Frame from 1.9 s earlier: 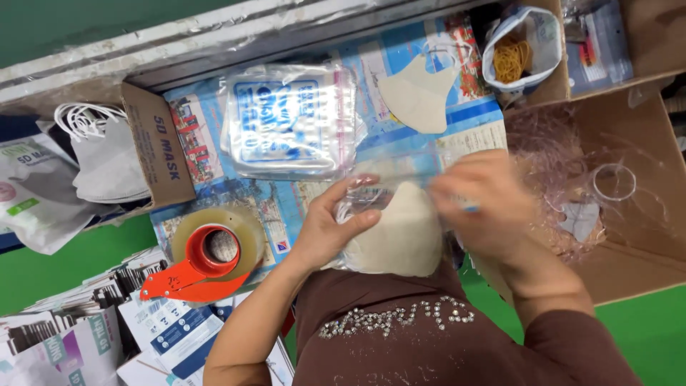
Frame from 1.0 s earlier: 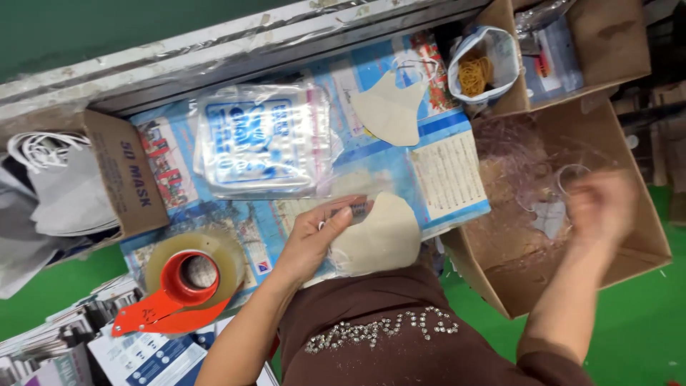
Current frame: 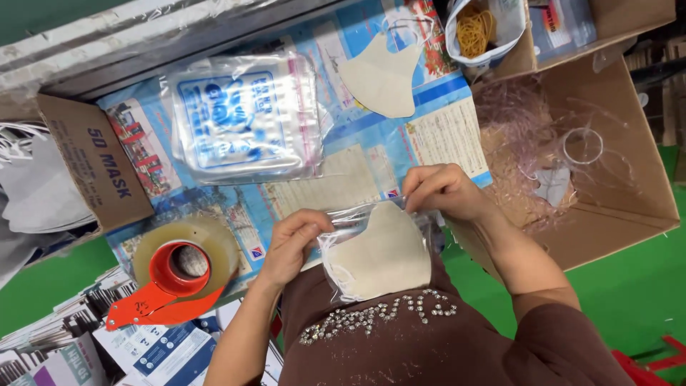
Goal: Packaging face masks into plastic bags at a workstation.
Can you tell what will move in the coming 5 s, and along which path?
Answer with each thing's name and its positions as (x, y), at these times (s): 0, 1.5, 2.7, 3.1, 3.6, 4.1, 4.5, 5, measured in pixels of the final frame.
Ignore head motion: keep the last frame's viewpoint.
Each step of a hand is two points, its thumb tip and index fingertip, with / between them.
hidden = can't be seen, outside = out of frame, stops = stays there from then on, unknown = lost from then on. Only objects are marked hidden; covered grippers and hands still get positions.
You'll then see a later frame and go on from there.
clear bag of cream masks: (381, 253) outside outside outside outside hidden hidden hidden
stack of cream face masks: hidden hidden hidden outside (325, 82) (372, 174) (363, 183) (366, 208)
left hand: (316, 223)/(326, 225) (408, 178)/(413, 172) (411, 173)/(417, 169) (416, 179)/(421, 175) (325, 149)/(291, 102) (350, 223)/(317, 139) (366, 225)/(359, 191) (366, 219)/(364, 201)
right hand: (416, 212)/(411, 206) outside outside outside (395, 106)/(385, 75) (382, 181)/(376, 142) (381, 199)/(386, 154) (369, 200)/(364, 185)

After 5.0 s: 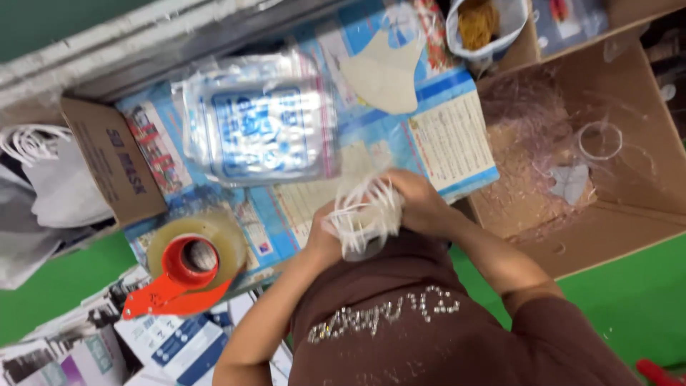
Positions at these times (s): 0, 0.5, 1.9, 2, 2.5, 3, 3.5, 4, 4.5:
stack of cream face masks: (368, 217) (376, 241) (316, 214) (338, 227) (336, 219) (349, 218) (339, 273) (352, 216) (396, 223)
clear plastic bag: hidden hidden (302, 211) (328, 224) (345, 215) (354, 202) (350, 239) (352, 200) (387, 210)
thin pink peel-off strip: hidden hidden hidden hidden hidden hidden (331, 158) (515, 108) hidden
left hand: (370, 223)/(369, 206) (368, 226)/(384, 207) (323, 199)/(301, 163) (363, 226)/(356, 197) (362, 210)/(355, 186) (343, 205)/(323, 199) (354, 216)/(332, 155) (335, 204)/(329, 158) (347, 190)/(366, 173)
right hand: (373, 205)/(368, 190) (380, 218)/(360, 182) (357, 203)/(351, 183) (355, 221)/(350, 207) (374, 217)/(364, 205) (394, 161)/(399, 139) (343, 178)/(331, 153) (552, 66)/(551, 69) (497, 158)/(501, 150)

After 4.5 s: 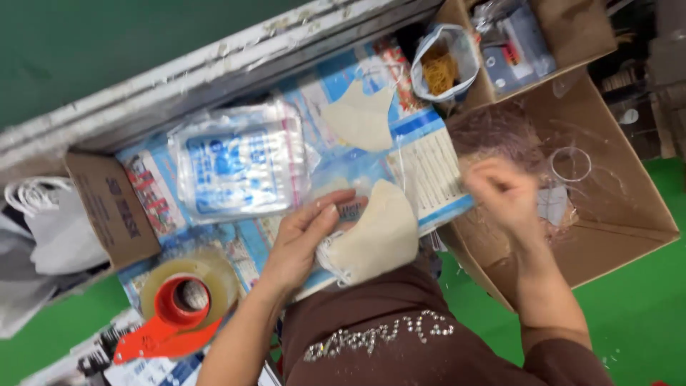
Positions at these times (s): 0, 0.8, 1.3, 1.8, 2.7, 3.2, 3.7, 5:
stack of cream face masks: (375, 236) (374, 257) (257, 140) outside outside outside outside hidden
clear plastic bag: (368, 225) (370, 253) (251, 144) outside outside outside outside hidden
stack of cream face masks: hidden hidden hidden outside outside outside outside (332, 205)
left hand: (334, 211)/(352, 195) (303, 247)/(317, 247) (231, 170)/(221, 165) (371, 186)/(375, 175) (392, 201)/(399, 193) (393, 201)/(399, 193) (393, 200)/(400, 193) (351, 222)/(305, 164)
right hand: (476, 173)/(478, 165) (418, 207)/(411, 214) (416, 144)/(418, 137) (349, 121)/(346, 102) (308, 53)/outside (310, 53)/outside outside (350, 202)/(343, 156)

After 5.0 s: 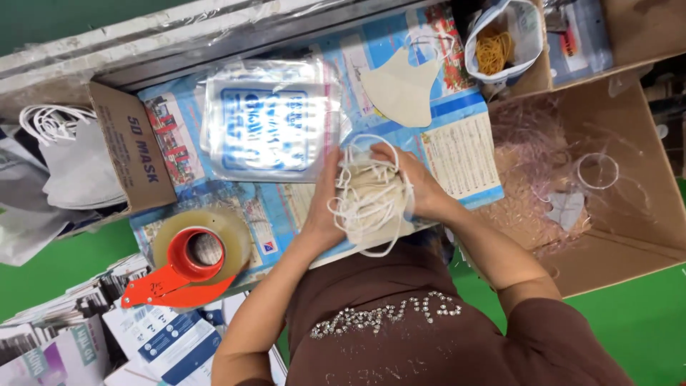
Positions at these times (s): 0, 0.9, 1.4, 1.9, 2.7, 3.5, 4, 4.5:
stack of cream face masks: (372, 195) (347, 184) (386, 193) (383, 196) (387, 233) (337, 132) (352, 168) (353, 188)
clear plastic bag: hidden hidden hidden hidden hidden hidden (328, 213) (310, 201)
left hand: (372, 216)/(335, 152) (330, 182)/(340, 176) (359, 219)/(350, 173) (372, 225)/(373, 208) (383, 239)/(378, 201) (298, 144)/(296, 141) (326, 202)/(324, 196) (308, 187)/(309, 159)
right hand: (375, 195)/(375, 149) (372, 182)/(369, 174) (398, 213)/(390, 192) (392, 221)/(393, 194) (386, 228)/(380, 191) (340, 157)/(340, 142) (354, 188)/(352, 162) (357, 207)/(359, 175)

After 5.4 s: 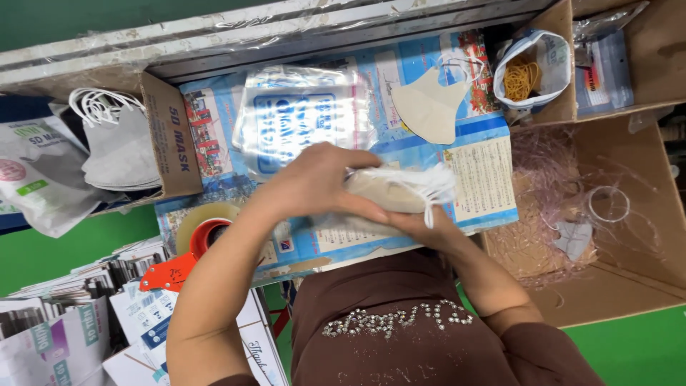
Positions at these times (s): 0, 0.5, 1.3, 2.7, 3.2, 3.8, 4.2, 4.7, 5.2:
stack of cream face masks: (394, 191) (386, 195) (401, 215) (403, 234) (406, 251) (246, 58) outside stops
clear plastic bag: (359, 204) (382, 202) (395, 200) (395, 222) (399, 251) (240, 58) outside stops
stack of cream face masks: hidden hidden hidden hidden hidden outside outside outside (376, 190)
left hand: (388, 226)/(390, 174) (391, 209)/(384, 191) (375, 196)/(374, 168) (372, 208)/(388, 200) (340, 222)/(355, 227) (254, 110)/(236, 93) (331, 171)/(327, 153) (327, 161)/(304, 123) (381, 220)/(364, 153)
right hand: (366, 227)/(364, 198) (402, 202)/(401, 187) (437, 163)/(455, 145) (440, 209)/(429, 181) (449, 206)/(446, 209) (478, 91)/(481, 68) outside outside (381, 205)/(385, 158)

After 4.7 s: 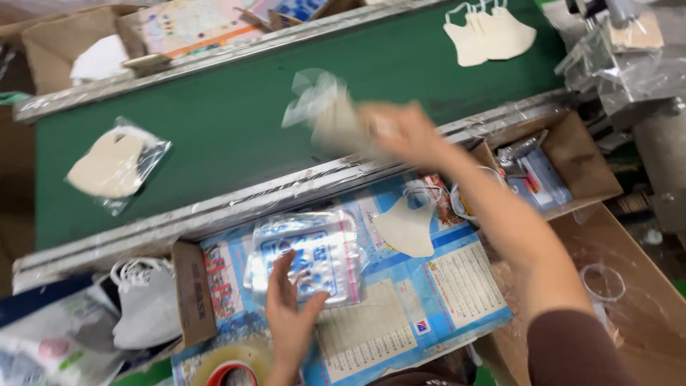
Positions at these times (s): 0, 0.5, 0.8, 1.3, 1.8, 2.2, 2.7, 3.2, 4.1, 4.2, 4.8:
stack of cream face masks: (338, 120) (374, 303) (429, 331) (393, 342) (400, 344) (414, 369) (372, 244) (392, 278) (400, 326) (394, 330) (391, 341)
clear plastic bag: hidden hidden hidden hidden hidden hidden hidden (363, 325) (396, 331) (393, 334) (388, 326)
left hand: (324, 287)/(301, 259) (384, 333)/(356, 272) (274, 321)/(343, 292) (395, 347)/(385, 313) (396, 353)/(391, 329) (388, 358)/(401, 339) (331, 258)/(327, 254) (365, 318)/(364, 308) (391, 343)/(377, 314) (397, 348)/(383, 315) (383, 327)/(381, 309)
right hand: (378, 139)/(369, 114) (383, 316)/(377, 271) (423, 345)/(425, 320) (399, 320)/(389, 295) (399, 339)/(389, 301) (401, 340)/(385, 301) (366, 270)/(364, 249) (385, 298)/(376, 273) (419, 331)/(408, 305) (413, 335)/(405, 318) (407, 321)/(406, 313)

